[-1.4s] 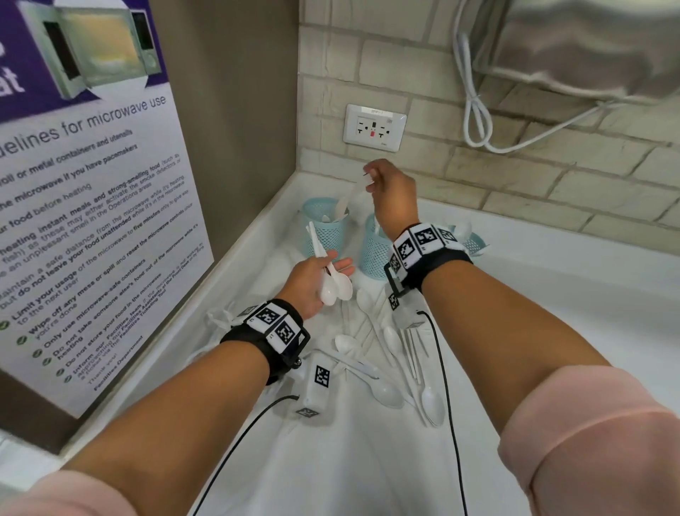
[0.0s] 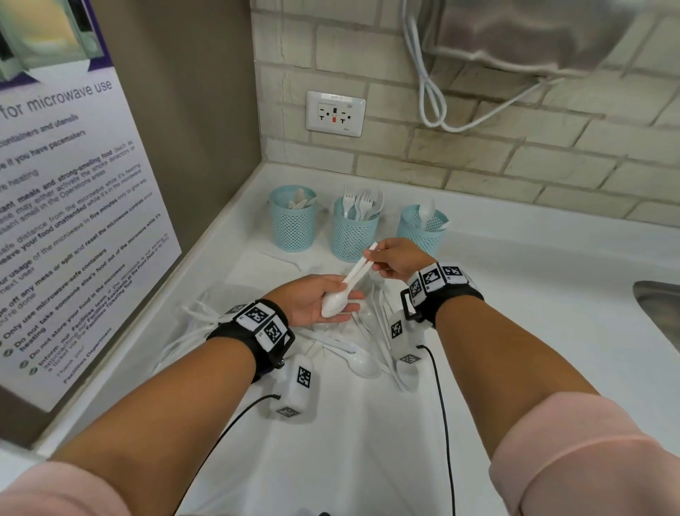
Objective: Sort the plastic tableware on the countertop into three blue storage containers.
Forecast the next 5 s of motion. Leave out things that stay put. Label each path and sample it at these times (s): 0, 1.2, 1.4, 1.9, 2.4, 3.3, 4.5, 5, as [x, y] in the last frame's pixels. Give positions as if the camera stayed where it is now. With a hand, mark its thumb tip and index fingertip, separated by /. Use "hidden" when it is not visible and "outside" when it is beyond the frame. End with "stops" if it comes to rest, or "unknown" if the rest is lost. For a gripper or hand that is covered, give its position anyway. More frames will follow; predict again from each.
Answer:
small bunch of white plastic spoons: [347, 284] [347, 271] [373, 228] [449, 202] [446, 209] [425, 214] stops
left hand: [347, 286]/[358, 283] [349, 267]/[348, 260] [332, 236]/[336, 248] [293, 271]/[295, 263] [295, 271]/[300, 263] [352, 309]/[330, 298] [362, 294]/[346, 301] [358, 297]/[343, 296]
right hand: [362, 254]/[368, 260] [364, 287]/[366, 289] [382, 249]/[388, 257] [437, 210]/[439, 214] [433, 214]/[450, 205] [404, 310]/[405, 302] [390, 305]/[409, 314] [380, 295]/[397, 313]

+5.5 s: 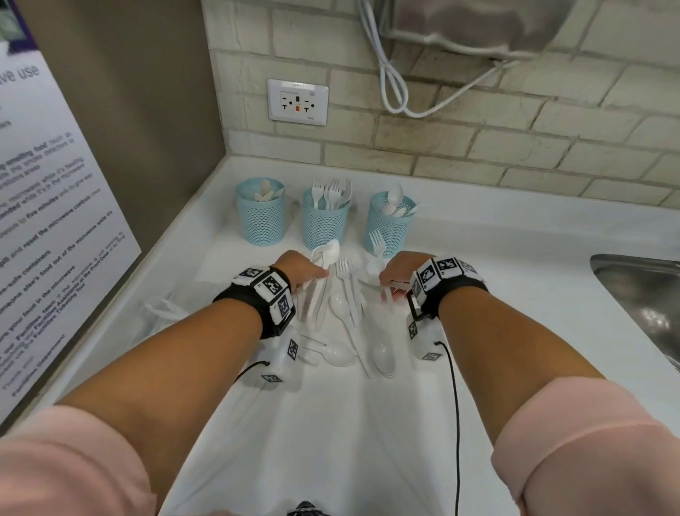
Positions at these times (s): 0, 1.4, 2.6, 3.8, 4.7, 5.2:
pair of white plastic forks: [381, 261] [330, 259] [329, 259] [335, 246] [360, 188] [366, 172]
white plastic spoon: [324, 268] [324, 263] [319, 268] [310, 274] [296, 247] [280, 227]
white plastic knife: hidden [338, 256] hidden hidden [323, 228] [309, 221]
left hand: [328, 273]/[312, 278] [335, 272]/[343, 266] [330, 256]/[335, 278] [319, 249]/[333, 272] [300, 237]/[314, 262] [299, 231]/[312, 245]
right hand: [380, 280]/[383, 279] [334, 272]/[337, 265] [339, 228]/[345, 223] [345, 223]/[351, 215] [387, 158]/[387, 155] [368, 161]/[366, 162]

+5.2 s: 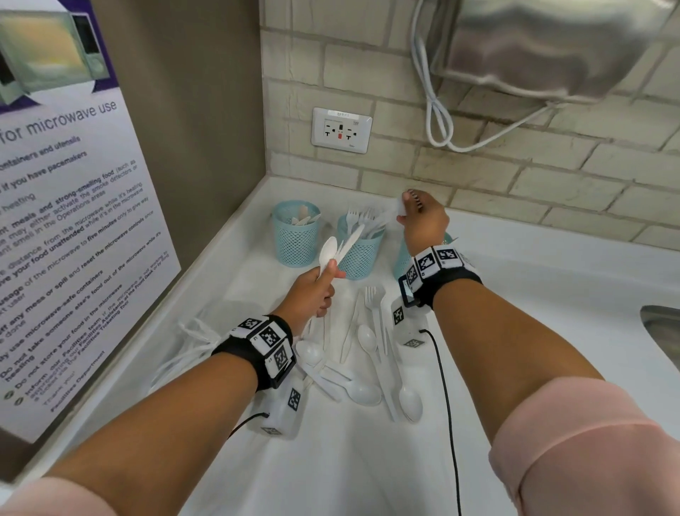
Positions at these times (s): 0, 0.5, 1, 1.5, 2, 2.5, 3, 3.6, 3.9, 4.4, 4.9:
pair of white plastic forks: [405, 204] [363, 223] [363, 223] hidden hidden hidden hidden hidden hidden hidden hidden
white plastic spoon: [324, 268] [318, 267] [323, 271] [326, 275] [315, 277] [311, 273] [314, 271] [290, 266] [284, 258] [281, 259] [309, 261]
white plastic knife: [344, 250] [339, 257] [350, 264] [371, 270] [357, 292] [365, 275] [339, 290] [360, 177] [329, 183] hidden hidden
white plastic knife: hidden [328, 262] [329, 274] [329, 291] [328, 292] [328, 288] [332, 281] [366, 169] [334, 178] hidden hidden
left hand: [333, 260]/[345, 274] [326, 256]/[345, 272] [336, 262]/[357, 275] [343, 273]/[358, 276] [335, 271]/[344, 265] [328, 268]/[332, 262] [333, 269]/[349, 269] [301, 255]/[314, 259] [277, 241]/[290, 244] [272, 241]/[284, 244] [305, 239]/[322, 250]
right hand: [408, 194]/[405, 193] [382, 218]/[379, 203] [403, 215]/[399, 226] [388, 250]/[394, 247] [378, 301]/[375, 300] [364, 282]/[358, 284] [337, 288]/[339, 290] [362, 171]/[364, 172] [329, 177]/[332, 177] [309, 190]/[314, 181] [331, 214]/[330, 229]

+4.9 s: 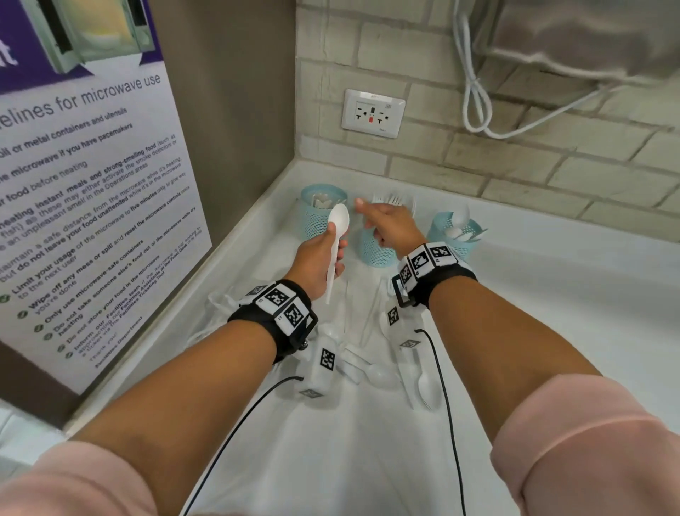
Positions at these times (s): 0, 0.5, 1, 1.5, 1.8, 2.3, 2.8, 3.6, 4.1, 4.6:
white plastic spoon: [335, 245] [464, 204] [461, 216] hidden hidden hidden hidden hidden hidden hidden
pair of white plastic spoons: hidden [408, 362] [408, 362] [408, 362] [408, 362] [418, 372] [427, 349] [421, 319] [408, 325] [411, 315]
white plastic spoon: hidden hidden hidden hidden [375, 371] [372, 327] [379, 316] [393, 280] [384, 281] [375, 287]
white plastic fork: hidden hidden hidden hidden hidden hidden [352, 319] [367, 282] [362, 260] [355, 264]
white plastic knife: hidden hidden hidden hidden hidden hidden [339, 329] [355, 304] [370, 310] [369, 316]
left hand: [332, 222]/[348, 234] [383, 275]/[387, 278] [352, 302]/[337, 291] [333, 377]/[333, 308] [318, 390]/[325, 318] [358, 337]/[357, 295] [362, 316]/[353, 294] [382, 292]/[374, 300] [385, 282]/[391, 288] [377, 290]/[382, 291]
right hand: [359, 198]/[356, 214] [506, 185]/[500, 182] [482, 204]/[478, 202] [448, 230]/[453, 230] [391, 346]/[429, 346] [399, 364]/[421, 357] [405, 336]/[429, 341] [410, 292]/[410, 293] [398, 298]/[393, 304] [415, 284]/[410, 286]

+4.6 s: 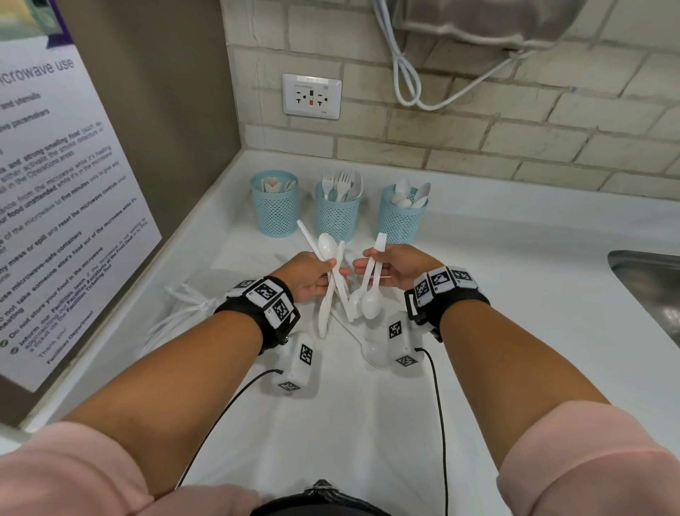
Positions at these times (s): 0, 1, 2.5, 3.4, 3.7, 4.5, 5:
pair of white plastic spoons: [370, 283] [354, 238] [348, 265] [351, 254] [351, 255] [364, 226] [421, 172]
white plastic spoon: [333, 261] [311, 230] [317, 225] [317, 232] [318, 229] [378, 206] [418, 168]
white plastic fork: [311, 241] [313, 254] [303, 231] [307, 242] [306, 236] [322, 238] [320, 230]
white plastic knife: [330, 289] [311, 279] [303, 280] [322, 276] [320, 278] [330, 275] [323, 260]
left hand: [334, 263]/[340, 265] [319, 233]/[331, 247] [324, 236]/[320, 235] [327, 240]/[330, 239] [326, 239]/[325, 235] [350, 249]/[349, 245] [343, 229]/[342, 231]
right hand: [369, 253]/[365, 255] [366, 224]/[370, 219] [371, 281]/[357, 288] [349, 244]/[343, 253] [350, 244]/[344, 266] [351, 220]/[359, 236] [400, 175]/[402, 171]

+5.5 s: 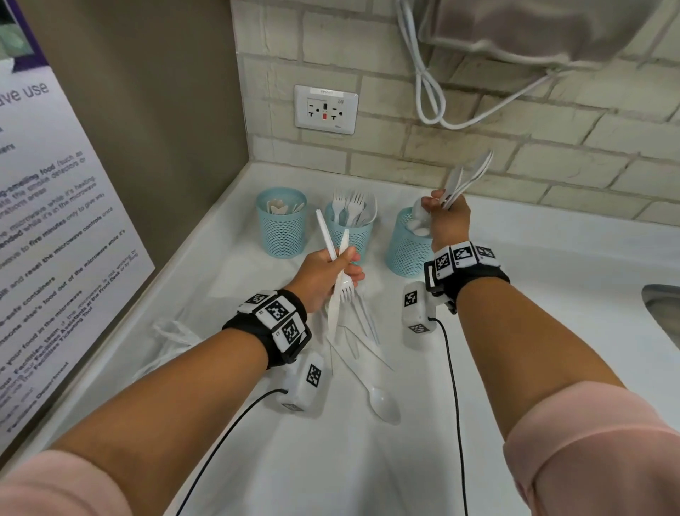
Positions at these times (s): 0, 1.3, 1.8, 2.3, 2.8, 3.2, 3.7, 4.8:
blue perforated cup with spoons: [409, 246] [396, 235] [407, 237] [408, 240] [430, 241] [435, 240] [445, 243] [445, 243]
pair of white plastic spoons: [457, 189] hidden [431, 220] [431, 220] [456, 224] stops
white plastic knife: [338, 285] [325, 292] [327, 291] [327, 291] [331, 291] [332, 290] [333, 290] [326, 285]
left hand: [353, 248]/[358, 258] [330, 260]/[345, 264] [332, 260]/[346, 264] [331, 261]/[346, 264] [334, 261]/[349, 264] [334, 260]/[349, 264] [334, 258]/[350, 262] [328, 254]/[342, 257]
right hand: [430, 205]/[429, 199] [396, 233]/[394, 218] [389, 235]/[449, 210] [399, 234]/[458, 212] [419, 234]/[481, 222] [416, 237]/[489, 233] [390, 252]/[392, 245] [384, 243]/[384, 238]

